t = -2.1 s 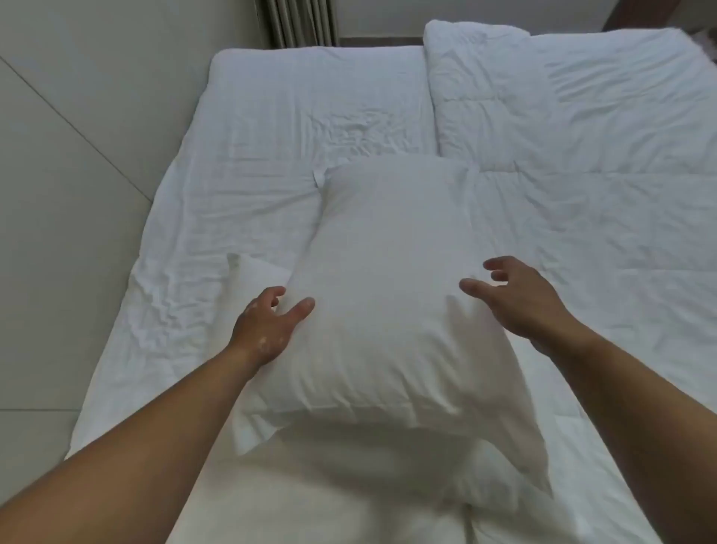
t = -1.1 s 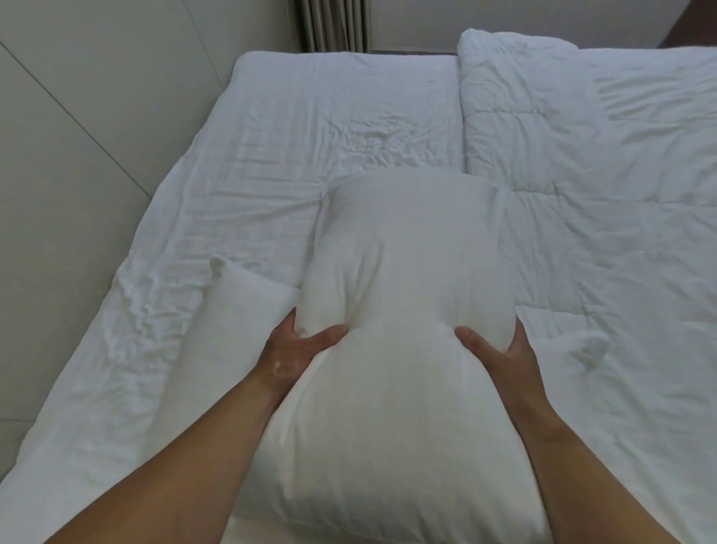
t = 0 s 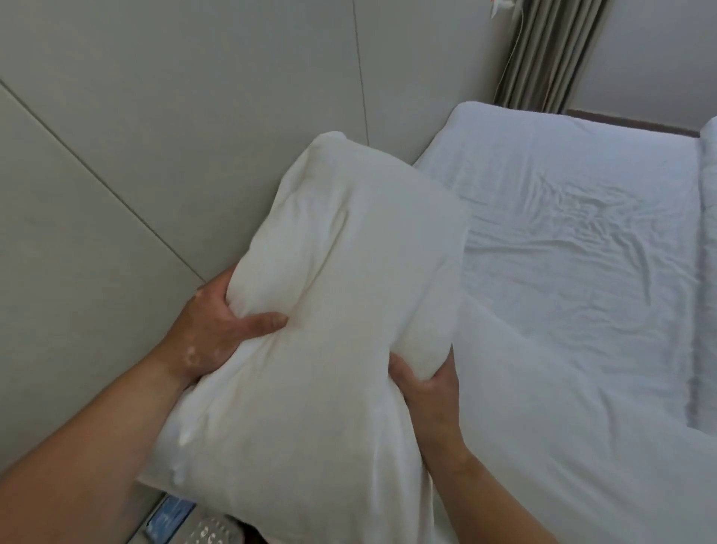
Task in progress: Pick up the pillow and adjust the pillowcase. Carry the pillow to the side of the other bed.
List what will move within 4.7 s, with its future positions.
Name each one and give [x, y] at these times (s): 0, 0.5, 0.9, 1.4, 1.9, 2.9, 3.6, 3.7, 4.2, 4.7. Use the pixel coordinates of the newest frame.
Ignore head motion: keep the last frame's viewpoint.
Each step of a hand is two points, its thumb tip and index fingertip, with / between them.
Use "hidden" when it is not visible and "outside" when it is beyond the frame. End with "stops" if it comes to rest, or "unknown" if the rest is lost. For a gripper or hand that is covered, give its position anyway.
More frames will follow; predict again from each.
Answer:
white pillow: [330, 342] [302, 364] [299, 358] [301, 350] [303, 366] [292, 334] [288, 335] [289, 329] [270, 326] [270, 326]
white pillow: [571, 449] [571, 449] [571, 449] [571, 449] [571, 449] [571, 449] [571, 449] [571, 449] [571, 449] [559, 482]
left hand: [297, 333]/[273, 275] [260, 359]/[262, 319] [240, 369]/[229, 332] [232, 363]/[213, 353] [218, 413]/[193, 409] [196, 379]/[164, 376] [194, 390]/[161, 372] [194, 394]/[157, 368] [413, 469]/[365, 438] [528, 501]/[509, 514]
right hand: [384, 359]/[417, 325] [314, 409]/[328, 387] [332, 364]/[344, 349] [312, 277]/[290, 250] [322, 284]/[317, 271] [327, 250]/[324, 233] [330, 242]/[315, 205] [346, 251]/[336, 209] [519, 411]/[533, 368] [570, 433]/[574, 385]

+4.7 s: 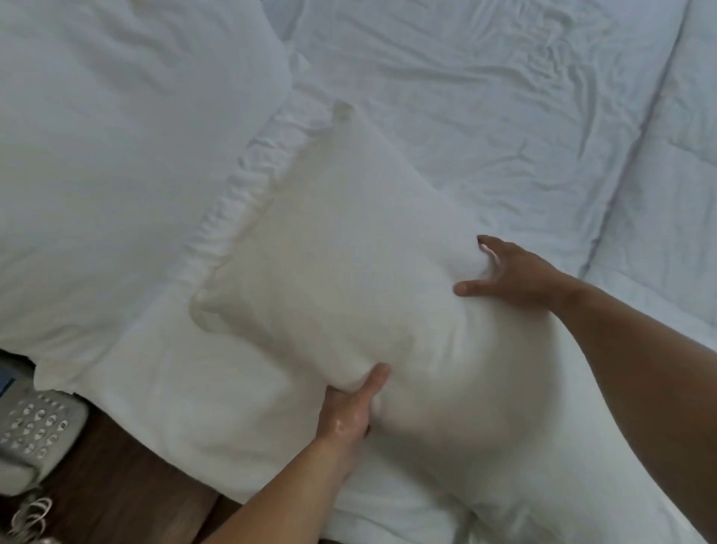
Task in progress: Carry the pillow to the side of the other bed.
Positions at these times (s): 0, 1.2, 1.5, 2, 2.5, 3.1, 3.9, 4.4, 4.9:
white pillow: [431, 342] [458, 381] [497, 489] outside outside outside hidden hidden hidden
left hand: [391, 363]/[377, 373] [395, 369]/[373, 349] [520, 478]/[455, 418] unknown
right hand: [453, 291]/[476, 241] [633, 374]/[656, 392] outside unknown

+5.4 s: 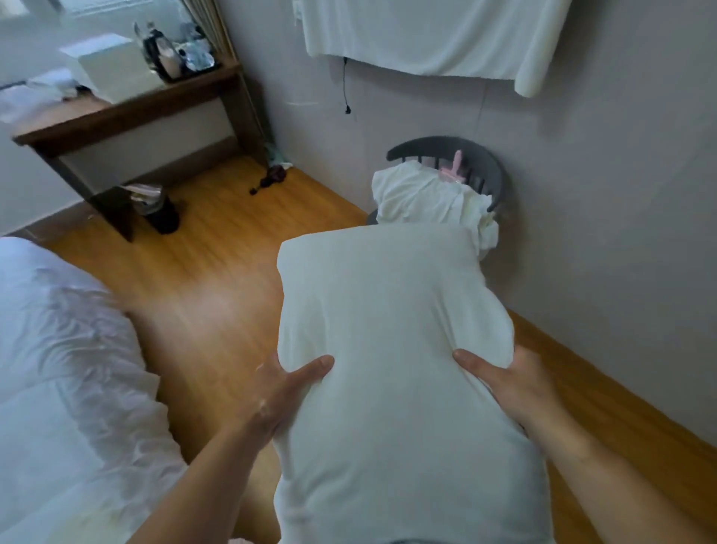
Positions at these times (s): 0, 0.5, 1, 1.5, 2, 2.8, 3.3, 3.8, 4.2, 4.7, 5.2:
white pillow: [398, 379] [262, 261] [176, 192] [115, 147] [26, 134] outside outside outside outside outside outside
left hand: [336, 357]/[317, 342] [204, 253]/[199, 267] [132, 201]/[125, 208] [69, 143]/[60, 168] outside outside outside outside outside outside outside
right hand: [456, 352]/[469, 347] [296, 229]/[310, 221] [186, 153]/[212, 165] [129, 123]/[142, 127] [40, 109]/[60, 114] outside outside outside outside outside outside

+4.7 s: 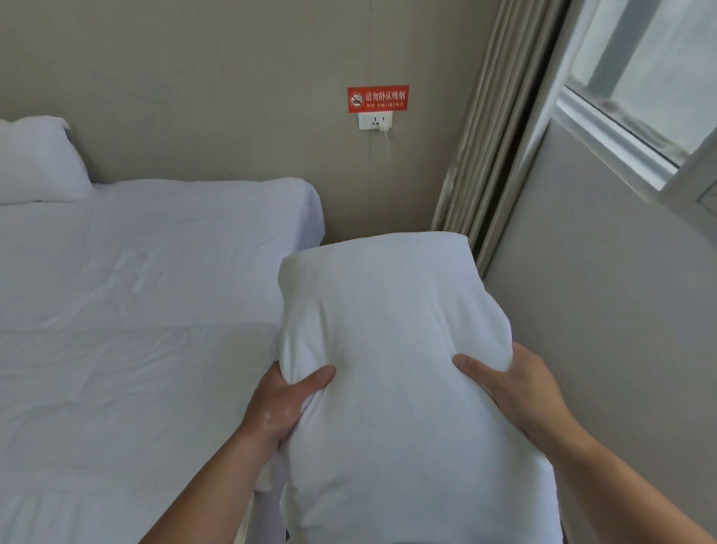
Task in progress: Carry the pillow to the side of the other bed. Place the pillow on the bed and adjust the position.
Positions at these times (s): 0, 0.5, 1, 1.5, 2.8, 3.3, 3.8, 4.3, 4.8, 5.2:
white pillow: [399, 385] [367, 236] [329, 173] [267, 141] [215, 187] [215, 179] [224, 196] [219, 179] [214, 140] [216, 139]
left hand: [333, 369]/[314, 358] [323, 229]/[308, 240] [294, 170]/[278, 192] [238, 142]/[227, 158] [207, 191]/[199, 213] [186, 173]/[164, 175] [195, 185]/[201, 185] [185, 173]/[178, 173] [174, 123]/[169, 121] [166, 130]/[161, 121]
right hand: [458, 357]/[468, 349] [399, 210]/[407, 210] [347, 148]/[352, 149] [280, 120]/[286, 121] [213, 170]/[218, 172] [235, 159]/[244, 166] [255, 177]/[255, 178] [253, 163]/[265, 169] [250, 127]/[262, 127] [244, 125]/[253, 116]

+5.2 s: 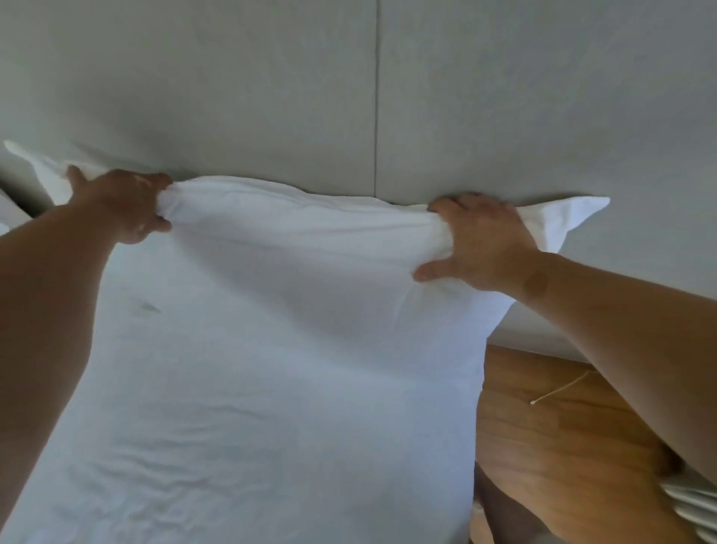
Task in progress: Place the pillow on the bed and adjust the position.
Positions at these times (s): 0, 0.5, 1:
white pillow: [308, 280] [310, 273] [324, 270]
left hand: [170, 226]/[156, 183] [162, 210]/[149, 185] [200, 204]/[182, 160]
right hand: [409, 282]/[429, 215] [466, 255]/[476, 231] [456, 271]/[465, 227]

